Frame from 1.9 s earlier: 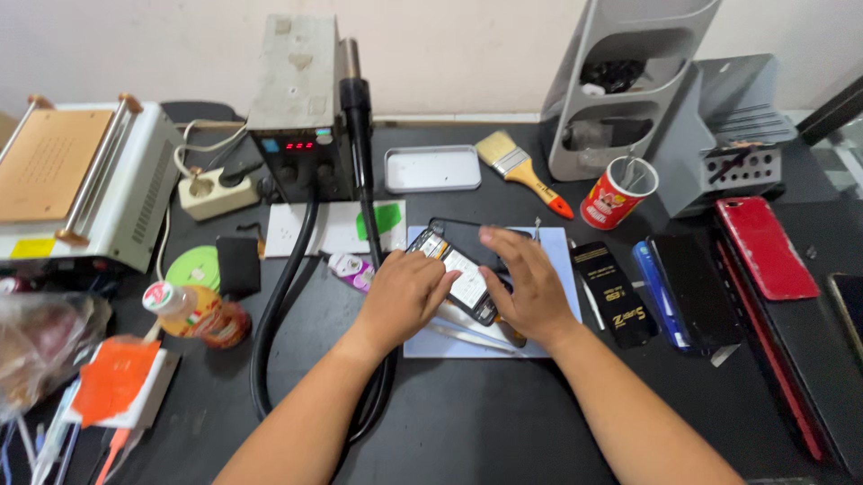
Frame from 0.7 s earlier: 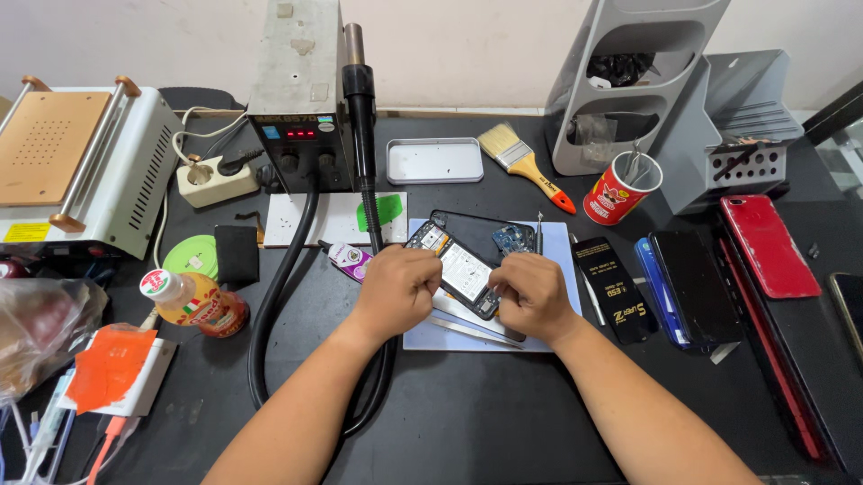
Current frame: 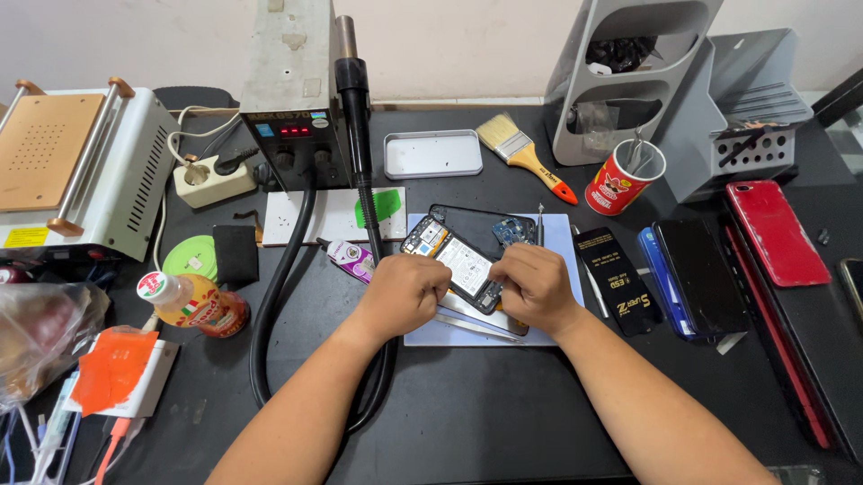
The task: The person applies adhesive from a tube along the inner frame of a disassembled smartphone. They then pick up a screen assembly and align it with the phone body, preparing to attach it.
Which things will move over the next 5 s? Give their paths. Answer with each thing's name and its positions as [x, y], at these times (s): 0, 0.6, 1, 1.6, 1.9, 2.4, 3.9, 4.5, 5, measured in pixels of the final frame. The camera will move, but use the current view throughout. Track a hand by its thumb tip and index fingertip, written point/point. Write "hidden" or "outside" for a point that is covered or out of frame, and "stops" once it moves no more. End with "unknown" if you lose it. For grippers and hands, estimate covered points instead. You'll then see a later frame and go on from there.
disassembled black smartphone body: [457, 264] [456, 266] [463, 268] [456, 257] [454, 253] [461, 237] [486, 222] [477, 218] [430, 230]
left hand: [429, 287]/[431, 293] [435, 268]/[443, 266] [359, 241]/[446, 199] [404, 242]/[423, 215] [421, 245]/[429, 224] [428, 234]/[423, 214] [448, 241]/[448, 213] [442, 234]/[437, 203] [441, 234]/[466, 208]
right hand: [509, 274]/[500, 275] [504, 265]/[498, 263] [484, 283]/[488, 237] [466, 294]/[489, 222] [463, 303]/[474, 225] [471, 287]/[480, 223] [554, 225]/[480, 242] [538, 230]/[487, 224] [486, 260]/[472, 233]

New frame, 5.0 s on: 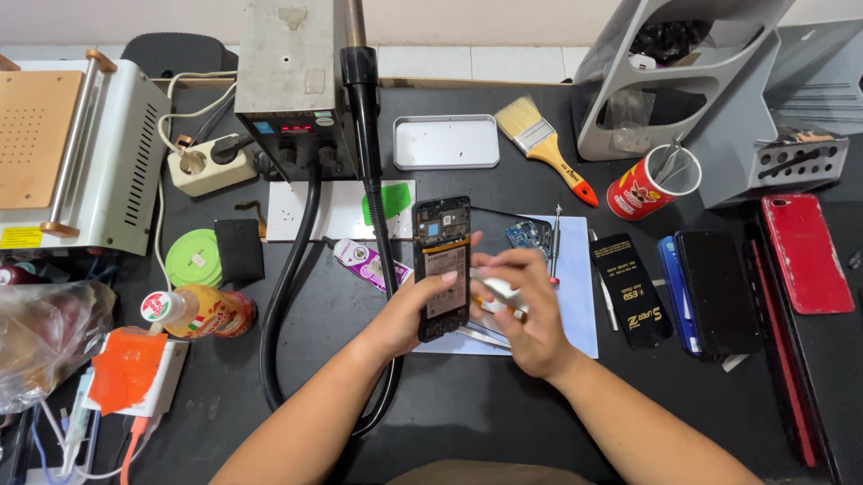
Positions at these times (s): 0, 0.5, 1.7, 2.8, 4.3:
disassembled black smartphone body: [442, 267] [455, 259] [413, 265] [390, 250] [390, 258]
left hand: [453, 274]/[479, 236] [461, 270]/[465, 243] [361, 229]/[448, 219] [333, 223]/[415, 198] [341, 233]/[413, 211]
right hand: [497, 309]/[484, 274] [476, 299]/[491, 253] [431, 387]/[414, 331] [451, 318]/[442, 311] [442, 335]/[432, 315]

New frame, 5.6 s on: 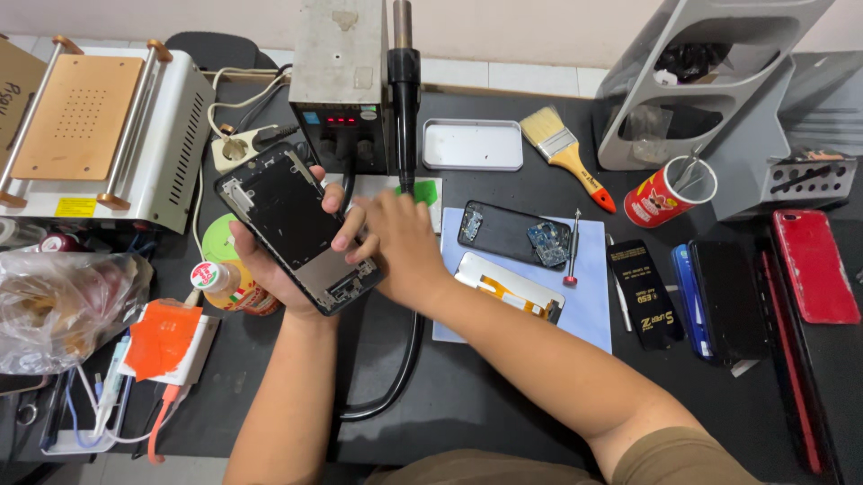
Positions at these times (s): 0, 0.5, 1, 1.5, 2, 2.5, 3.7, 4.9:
disassembled black smartphone body: [298, 226] [353, 246] [396, 256] [407, 245] [417, 243] [414, 244] [460, 276] [526, 329]
white and purple adhesive tube: hidden [506, 285] [520, 287] [546, 283] [671, 265] [525, 335] [579, 291] [650, 266]
screen assembly with orange flex cable: [508, 290] [485, 289] [493, 295] [517, 282] [631, 271] [640, 274] stops
long metal tweezers: [499, 326] [499, 326] [499, 326] [499, 326] [499, 326] [510, 323] [567, 280] [662, 273]
left hand: [226, 227]/[316, 177] [286, 232]/[377, 197] [342, 231]/[418, 203] [343, 223]/[417, 197] [352, 217]/[423, 197] [356, 214]/[427, 195] [440, 249]/[478, 229] [523, 360]/[528, 293]
right hand: [358, 263]/[358, 207] [484, 300]/[507, 273] [505, 324]/[523, 285] [522, 319]/[540, 277] [641, 266]/[670, 244] [507, 349]/[521, 328] [563, 291]/[576, 283] [604, 254]/[640, 244]

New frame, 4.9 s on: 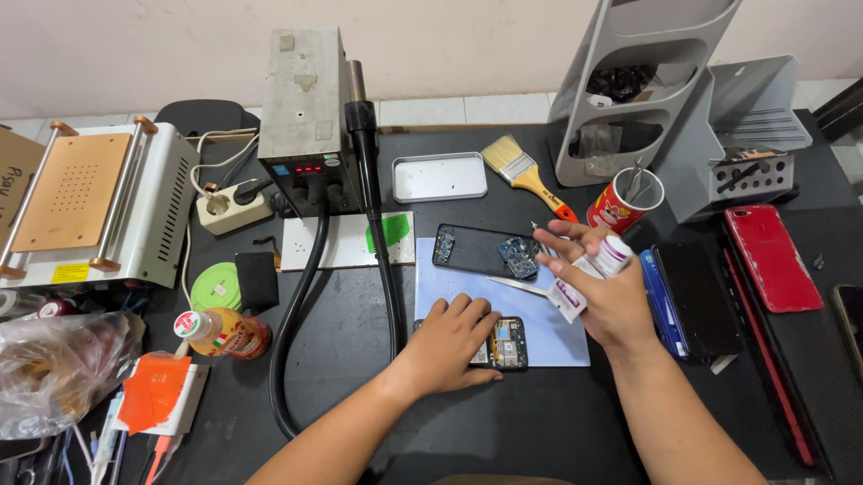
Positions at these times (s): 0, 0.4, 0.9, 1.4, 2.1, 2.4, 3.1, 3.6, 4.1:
white and purple adhesive tube: [589, 276] [526, 297] [498, 325] [485, 304] [493, 307] [506, 283] [482, 320] [476, 304] [481, 285]
left hand: [498, 379]/[496, 313] [496, 330]/[482, 298] [482, 317]/[461, 334] [459, 295]/[449, 320] [465, 297]/[452, 320] [444, 282]/[439, 312] [479, 306]/[484, 293] [469, 302]/[475, 285] [473, 308]/[478, 302]
right hand: [557, 269]/[586, 257] [523, 318]/[517, 277] [503, 331]/[507, 311] [510, 316]/[504, 302] [506, 325]/[516, 306] [531, 299]/[516, 282] [501, 334]/[484, 322] [491, 344]/[485, 326] [497, 316]/[511, 279]

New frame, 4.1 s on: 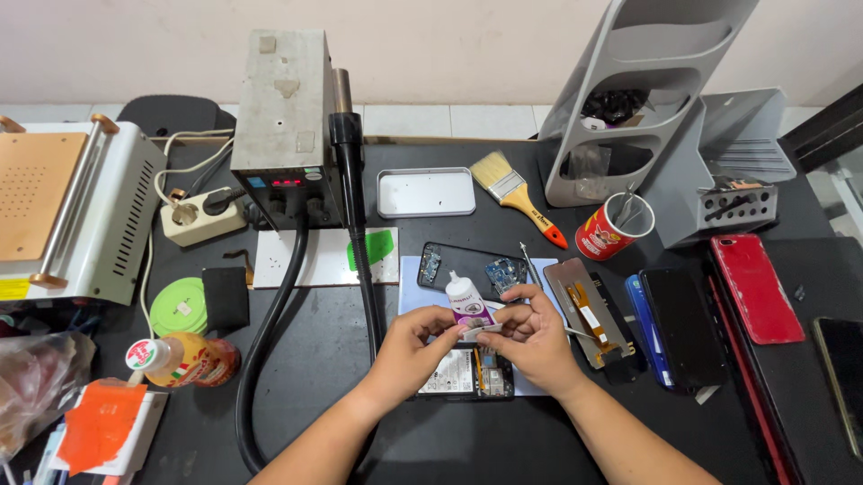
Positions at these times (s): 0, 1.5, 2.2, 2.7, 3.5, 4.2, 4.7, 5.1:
disassembled black smartphone body: [458, 373] [467, 373] [479, 361] [428, 325] [438, 314] [438, 317] stops
white and purple adhesive tube: [471, 307] [525, 281] [523, 280] [517, 280] [492, 284] [473, 300] stops
left hand: [462, 333]/[467, 325] [478, 411]/[481, 324] [479, 396]/[477, 319] [383, 268]/[450, 275] [399, 264]/[462, 281] [402, 267]/[465, 283] [410, 276]/[465, 292] [409, 278]/[468, 296]
right hand: [486, 340]/[502, 301] [521, 297]/[515, 280] [526, 292]/[519, 277] [517, 290]/[508, 282] [488, 294]/[486, 277] [471, 306]/[473, 289] [472, 304]/[478, 292] [473, 305]/[479, 295]

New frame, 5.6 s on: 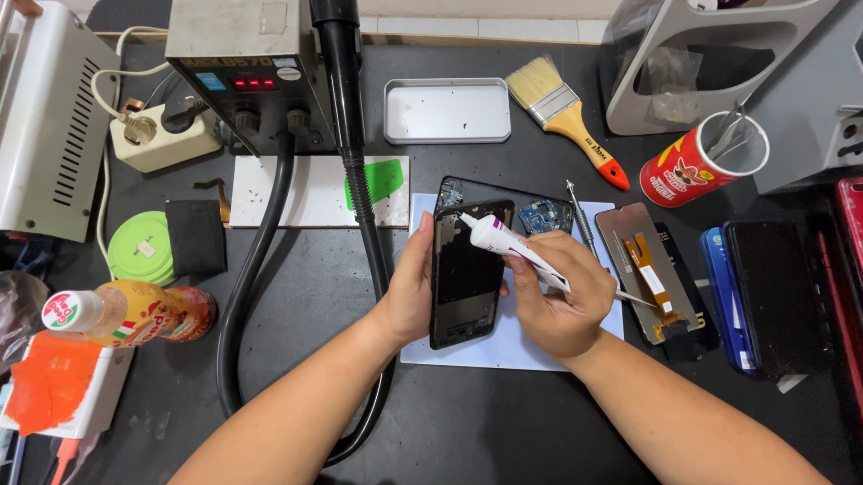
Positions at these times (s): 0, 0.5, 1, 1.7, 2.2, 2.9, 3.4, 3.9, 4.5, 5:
white and purple adhesive tube: [516, 251] [521, 233] [511, 243] [516, 244] [516, 245] [520, 245] [516, 246] stops
left hand: [423, 213]/[500, 237] [405, 201]/[492, 220] [415, 203]/[495, 224] [422, 208]/[501, 238] [423, 210]/[502, 240] [426, 207]/[507, 248] stops
right hand: [510, 255]/[518, 241] [516, 249]/[529, 215] [504, 249]/[510, 229] [506, 247]/[511, 233] [506, 248]/[510, 234] [509, 247]/[517, 233] [507, 247]/[514, 233] [505, 249]/[512, 234] stops

